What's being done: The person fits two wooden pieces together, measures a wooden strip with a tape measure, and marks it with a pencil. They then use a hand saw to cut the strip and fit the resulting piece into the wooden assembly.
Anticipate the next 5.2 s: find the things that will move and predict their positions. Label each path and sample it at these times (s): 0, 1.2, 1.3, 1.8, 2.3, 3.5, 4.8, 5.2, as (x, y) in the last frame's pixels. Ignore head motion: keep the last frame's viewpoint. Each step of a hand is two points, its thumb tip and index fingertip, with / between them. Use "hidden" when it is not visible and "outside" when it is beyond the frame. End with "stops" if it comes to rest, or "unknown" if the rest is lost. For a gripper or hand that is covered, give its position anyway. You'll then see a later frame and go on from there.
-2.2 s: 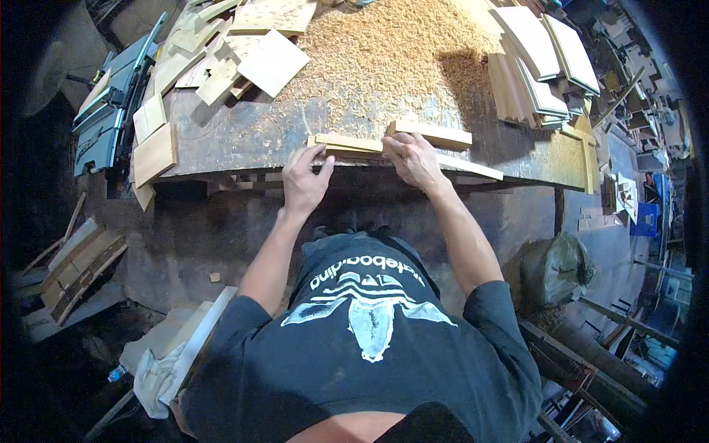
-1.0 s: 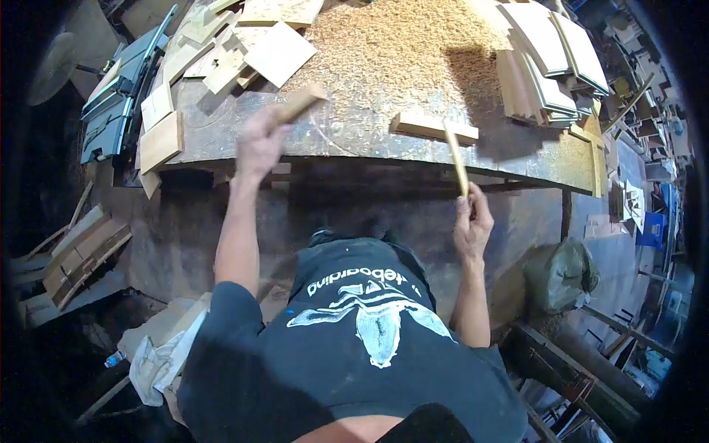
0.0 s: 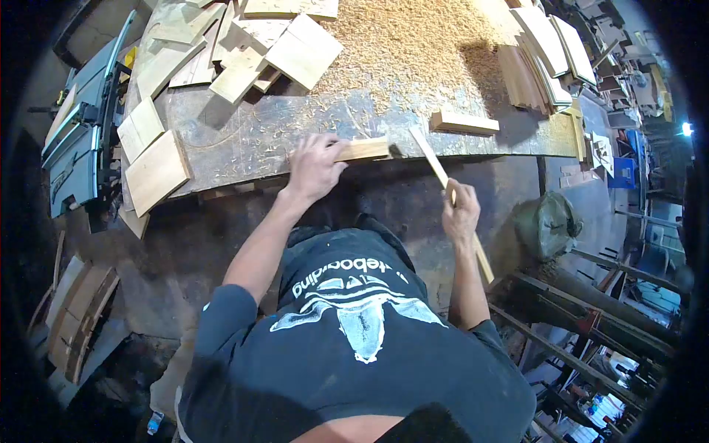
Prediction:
long thin wooden strip: (452, 195) (413, 144) (414, 144) (413, 145) (413, 144) (424, 143) (412, 142) (411, 142)
left hand: (343, 163)/(342, 143) (319, 154)/(316, 142) (319, 154)/(316, 142) (319, 154)/(317, 142) (320, 155)/(317, 140) (363, 148)/(361, 140) (309, 156)/(305, 138) (320, 151)/(320, 141)
right hand: (443, 193)/(446, 181) (398, 149)/(391, 139) (399, 147)/(391, 137) (396, 147)/(390, 140) (397, 146)/(390, 139) (406, 149)/(400, 139) (391, 145)/(387, 142) (389, 145)/(387, 141)

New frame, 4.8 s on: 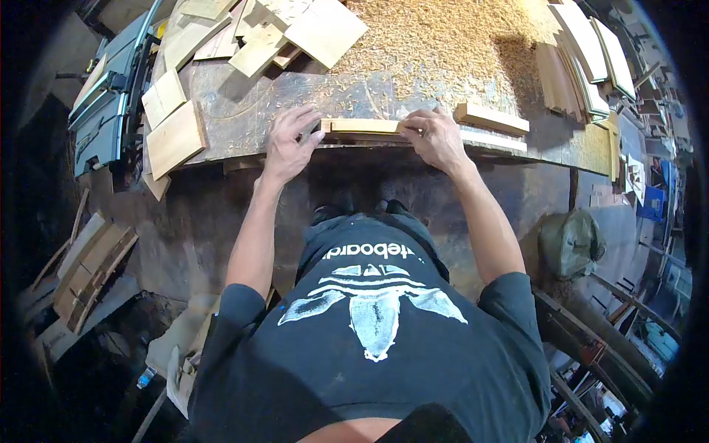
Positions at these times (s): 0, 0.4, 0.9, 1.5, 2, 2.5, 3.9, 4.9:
left hand: (319, 134)/(316, 115) (331, 130)/(332, 120) (332, 131)/(331, 119) (349, 125)/(316, 102) (349, 126)/(321, 105) (349, 126)/(330, 107) (349, 128)/(347, 118) (347, 131)/(348, 119)
right hand: (407, 131)/(403, 128) (405, 131)/(404, 126) (404, 133)/(403, 126) (406, 131)/(405, 124) (432, 136)/(429, 123) (416, 136)/(416, 127) stops

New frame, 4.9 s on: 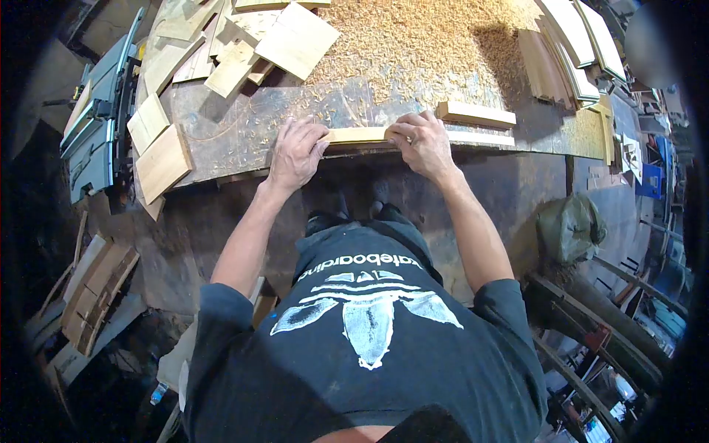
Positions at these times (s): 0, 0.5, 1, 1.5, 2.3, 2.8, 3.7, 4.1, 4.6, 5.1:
left hand: (324, 144)/(324, 131) (304, 152)/(298, 129) (299, 158)/(295, 131) (329, 143)/(328, 131) (328, 141)/(328, 131) (328, 143)/(327, 132) (313, 149)/(309, 127) (314, 150)/(309, 129) (314, 148)/(311, 131) (321, 147)/(317, 132)

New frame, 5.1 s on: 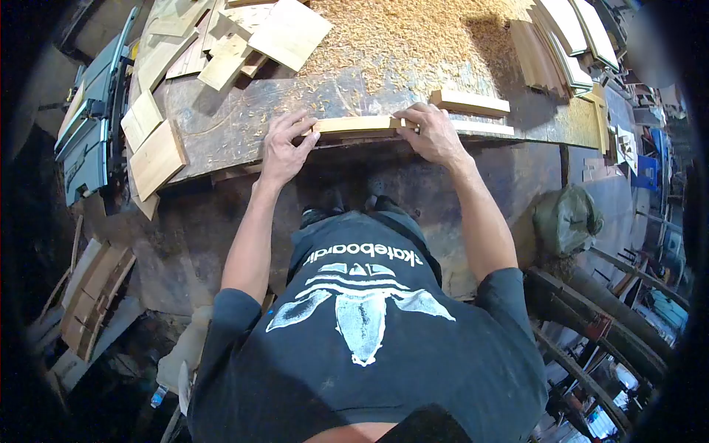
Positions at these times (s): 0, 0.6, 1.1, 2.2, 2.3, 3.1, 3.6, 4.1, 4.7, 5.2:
long thin wooden strip: (412, 123) (413, 122) (416, 124) (417, 124) (413, 123) (402, 124) stops
left hand: (315, 136)/(311, 122) (305, 141)/(297, 119) (317, 138)/(311, 121) (315, 136)/(308, 120) (315, 137)/(308, 120) (305, 136)/(304, 121) (306, 136)/(304, 121) (305, 137)/(302, 122) stops
right hand: (401, 129)/(398, 115) (401, 126)/(396, 121) (401, 128)/(396, 121) (398, 127)/(396, 121) (398, 128)/(394, 122) (387, 128)/(384, 122) stops

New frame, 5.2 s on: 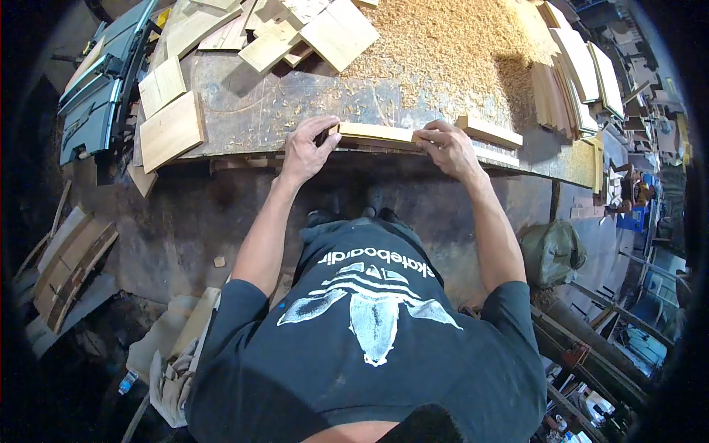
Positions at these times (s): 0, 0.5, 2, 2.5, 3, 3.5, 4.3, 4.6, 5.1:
long thin wooden strip: (432, 140) (437, 136) (449, 104) stops
yellow and black tape measure: hidden hidden hidden (81, 52) (81, 52) (99, 39) (54, 149) (98, 233) (189, 298)
left hand: (337, 137)/(335, 122) (338, 139)/(335, 120) (172, 263)/(162, 254) (73, 239)/(63, 242) unknown
right hand: (422, 142)/(418, 135) (434, 137)/(431, 127) (211, 139)/(199, 129) (82, 186)/(77, 181) (84, 138)/(83, 131) (87, 134)/(87, 127) (53, 181)/(52, 159) (97, 248)/(91, 218) (193, 294)/(178, 272)

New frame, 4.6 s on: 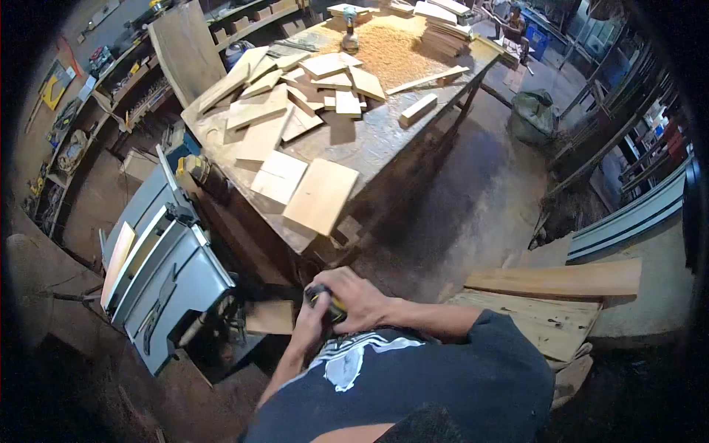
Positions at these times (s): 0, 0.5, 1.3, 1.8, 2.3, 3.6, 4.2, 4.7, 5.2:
yellow and black tape measure: (328, 305) (470, 207) (453, 86) stops
left hand: (322, 296)/(320, 285) (431, 212)/(428, 195) (409, 114)/(400, 108) (407, 117)/(399, 111) (405, 118)/(397, 114) (402, 121)/(395, 121) (404, 119)/(398, 118) stops
right hand: (335, 326)/(316, 281) (463, 226)/(451, 195) (460, 95)/(441, 86) stops

